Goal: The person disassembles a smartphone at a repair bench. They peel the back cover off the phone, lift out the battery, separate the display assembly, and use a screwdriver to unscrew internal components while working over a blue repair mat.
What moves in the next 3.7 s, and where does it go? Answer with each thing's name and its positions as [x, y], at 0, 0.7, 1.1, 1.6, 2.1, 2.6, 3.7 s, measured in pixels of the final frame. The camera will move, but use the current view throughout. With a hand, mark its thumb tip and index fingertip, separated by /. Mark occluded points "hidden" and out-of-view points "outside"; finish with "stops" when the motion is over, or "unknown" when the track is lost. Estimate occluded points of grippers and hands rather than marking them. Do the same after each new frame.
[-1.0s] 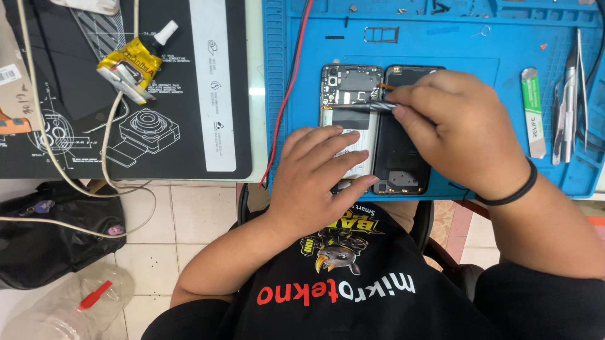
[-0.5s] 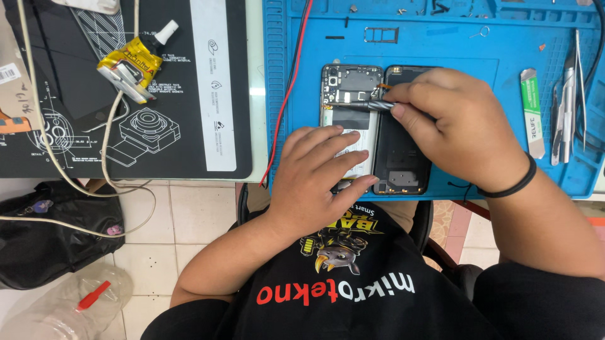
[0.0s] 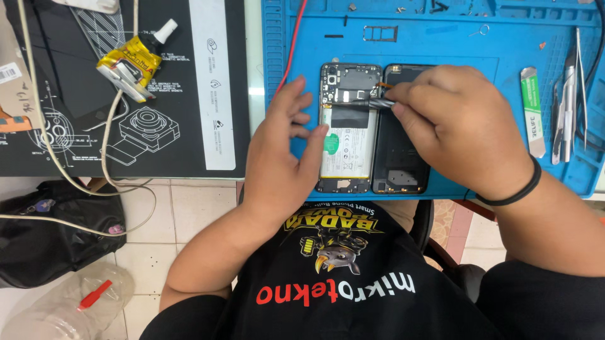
gray precision screwdriver: [382, 104] [382, 98] [384, 102] [377, 73] [382, 107] [379, 115] [409, 167]
left hand: [323, 132]/[302, 87] [324, 126]/[300, 63] [323, 125]/[299, 65] [324, 125]/[305, 67] [323, 128]/[317, 76] [322, 124]/[313, 78] [348, 176]/[331, 128]
right hand: [397, 108]/[396, 98] [398, 101]/[393, 88] [398, 106]/[394, 93] [392, 72]/[385, 59] [397, 114]/[393, 97] [389, 128]/[386, 110] [429, 175]/[425, 162]

